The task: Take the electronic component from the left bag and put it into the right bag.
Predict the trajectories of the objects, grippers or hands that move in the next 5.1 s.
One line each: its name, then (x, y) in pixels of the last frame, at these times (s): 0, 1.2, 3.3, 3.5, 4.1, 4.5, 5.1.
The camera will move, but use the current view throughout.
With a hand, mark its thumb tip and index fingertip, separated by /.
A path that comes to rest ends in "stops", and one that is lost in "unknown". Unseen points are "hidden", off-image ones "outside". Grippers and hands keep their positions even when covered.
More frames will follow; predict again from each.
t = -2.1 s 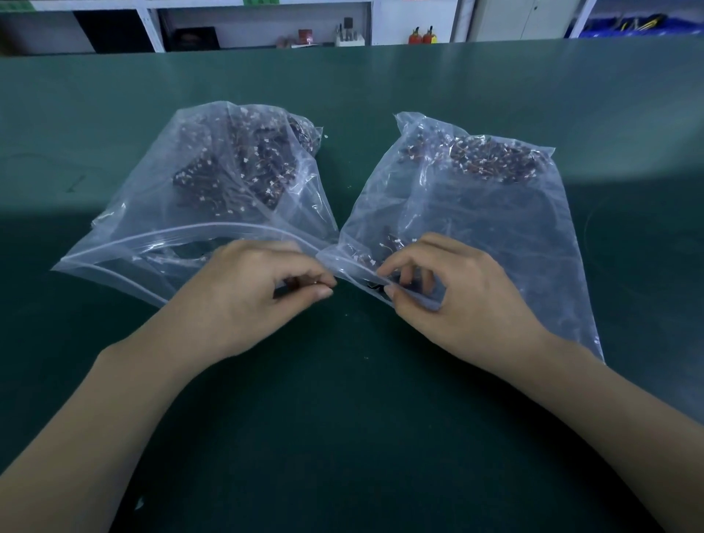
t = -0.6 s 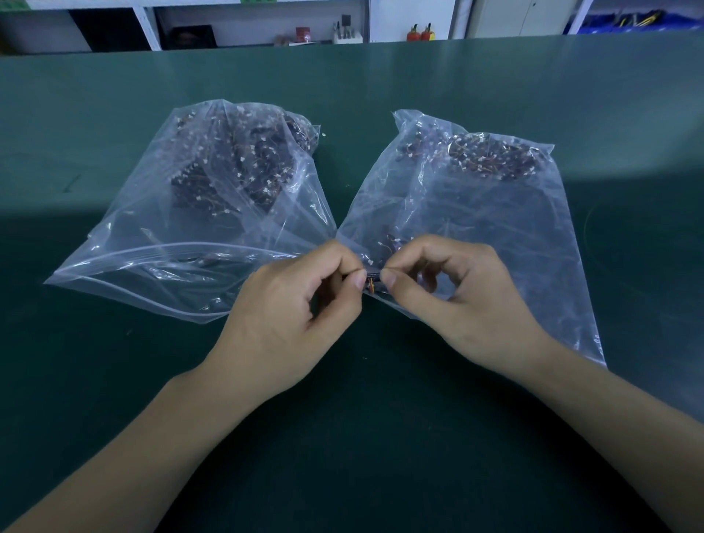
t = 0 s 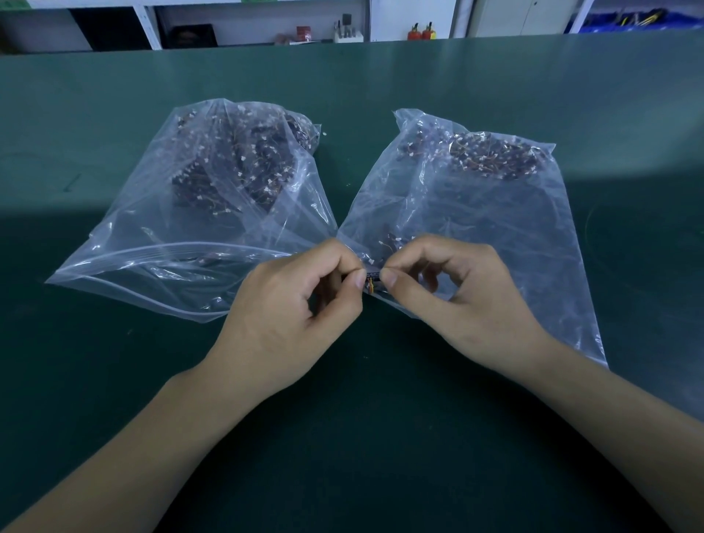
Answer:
small black wired component: hidden hidden hidden hidden (284, 258) (373, 273) (371, 278)
left hand: (355, 277)/(349, 295) (360, 278)/(368, 267) unknown
right hand: (386, 279)/(390, 290) (408, 267)/(391, 256) (396, 287)/(379, 276) (396, 287)/(379, 276) (396, 287)/(379, 277) (394, 291)/(379, 277) (396, 266)/(375, 269)

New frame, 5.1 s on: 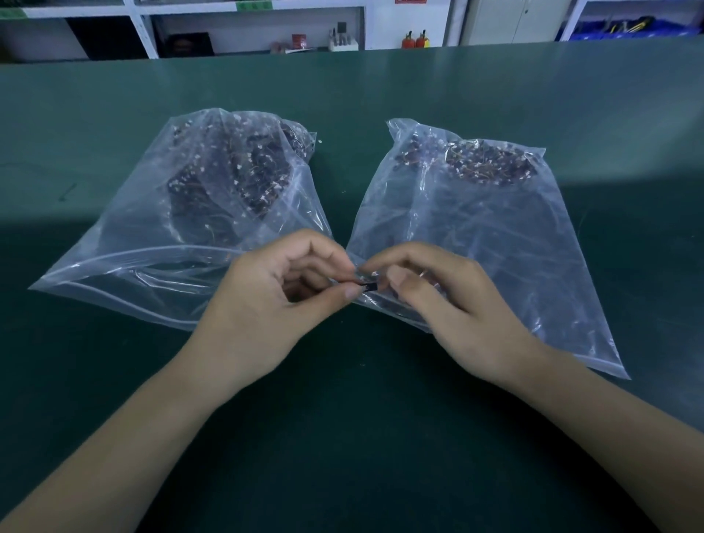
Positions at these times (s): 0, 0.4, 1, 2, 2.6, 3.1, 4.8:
small black wired component: (366, 286) (369, 274) (368, 269) (369, 283) (367, 274) (387, 290) hidden
left hand: (356, 294)/(349, 276) (360, 286)/(355, 271) (347, 268)/(350, 285) (348, 283)/(348, 297) (344, 273)/(351, 282) (361, 285)/(365, 281) (228, 241)/(215, 258)
right hand: (390, 274)/(370, 277) (379, 278)/(374, 277) (390, 266)/(384, 270) (383, 277)/(384, 287) (382, 275)/(379, 280) (406, 271)/(395, 263) (398, 278)/(383, 267)

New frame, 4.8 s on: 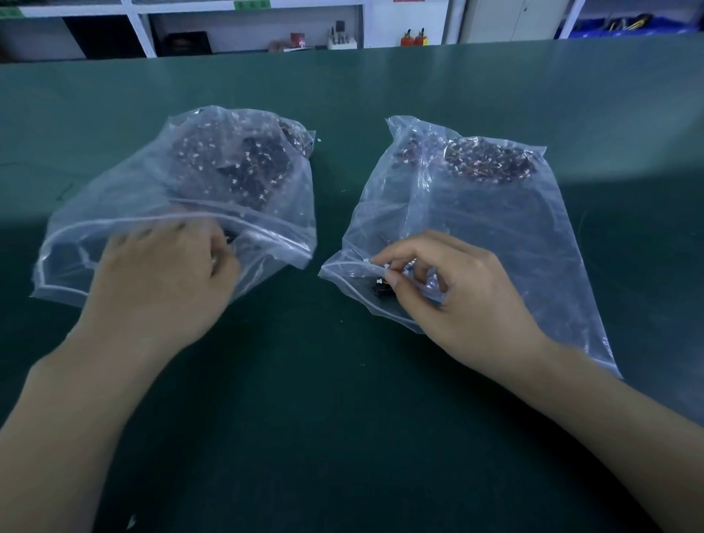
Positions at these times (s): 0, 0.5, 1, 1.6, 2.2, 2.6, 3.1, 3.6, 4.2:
small black wired component: hidden hidden (220, 253) (353, 287) (365, 267) (369, 269) (368, 277) (368, 271) (389, 293)
right hand: (399, 277)/(383, 267) (397, 279)/(381, 270) (394, 280)/(380, 271) (384, 279)/(380, 281) (384, 272)/(384, 279) (387, 272)/(385, 281) (385, 281)/(386, 288) (385, 275)/(386, 282) (415, 271)/(400, 260)

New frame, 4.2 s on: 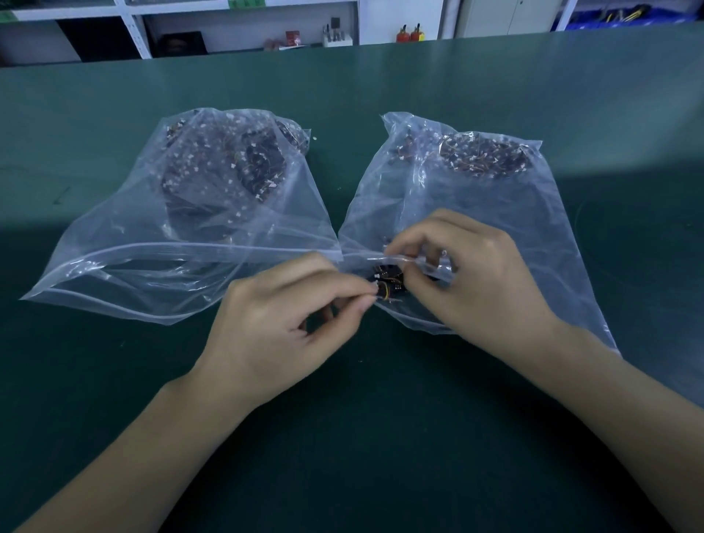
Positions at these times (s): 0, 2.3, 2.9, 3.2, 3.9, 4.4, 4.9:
small black wired component: hidden (232, 232) (357, 283) (354, 293) (362, 263) (361, 274) (361, 273)
left hand: (358, 284)/(362, 283) (225, 237)/(238, 228) (354, 278)/(350, 264) (351, 281)/(354, 275) (336, 266)/(335, 282) (338, 273)/(332, 293) (336, 273)/(332, 294)
right hand: (410, 267)/(395, 257) (401, 283)/(381, 274) (403, 234)/(379, 283) (379, 272)/(368, 291) (387, 261)/(381, 264) (376, 275)/(376, 280) (376, 275)/(376, 279)

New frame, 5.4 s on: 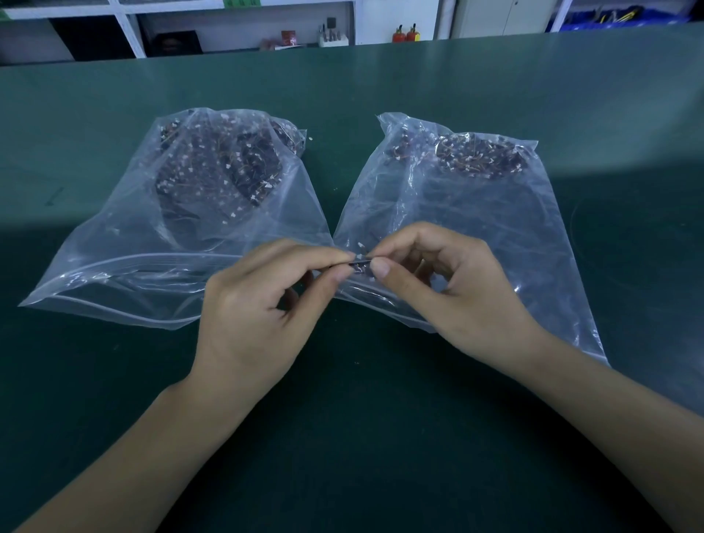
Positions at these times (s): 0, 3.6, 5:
small black wired component: hidden (233, 255) (348, 285)
left hand: (333, 264)/(340, 256) (267, 248)/(253, 249) (330, 282)/(330, 303)
right hand: (377, 269)/(376, 265) (385, 293)/(373, 277) (366, 280)/(369, 295)

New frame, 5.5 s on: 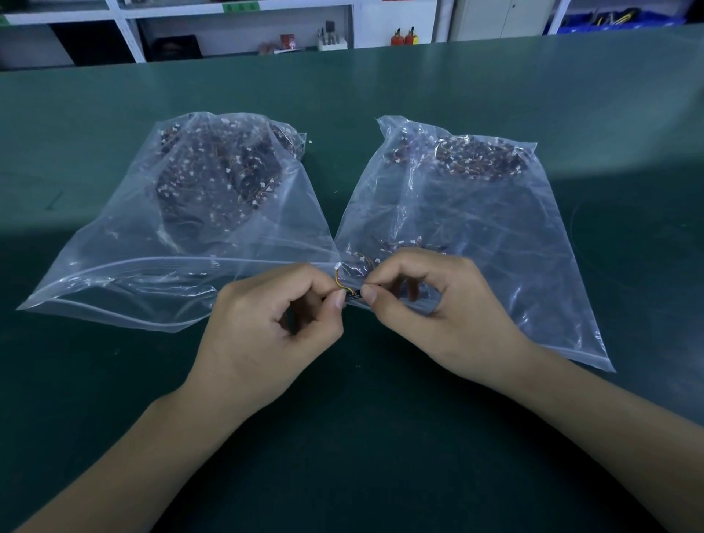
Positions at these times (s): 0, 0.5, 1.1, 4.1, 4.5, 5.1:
small black wired component: (352, 291) (351, 292) (342, 264) hidden hidden hidden
left hand: (333, 290)/(328, 308) (333, 290)/(328, 308) (321, 270)/(330, 259) unknown
right hand: (369, 294)/(370, 303) (369, 294)/(372, 305) (369, 299)/(370, 276) (392, 291)/(378, 284) (391, 292)/(380, 285) (375, 295)/(369, 276)

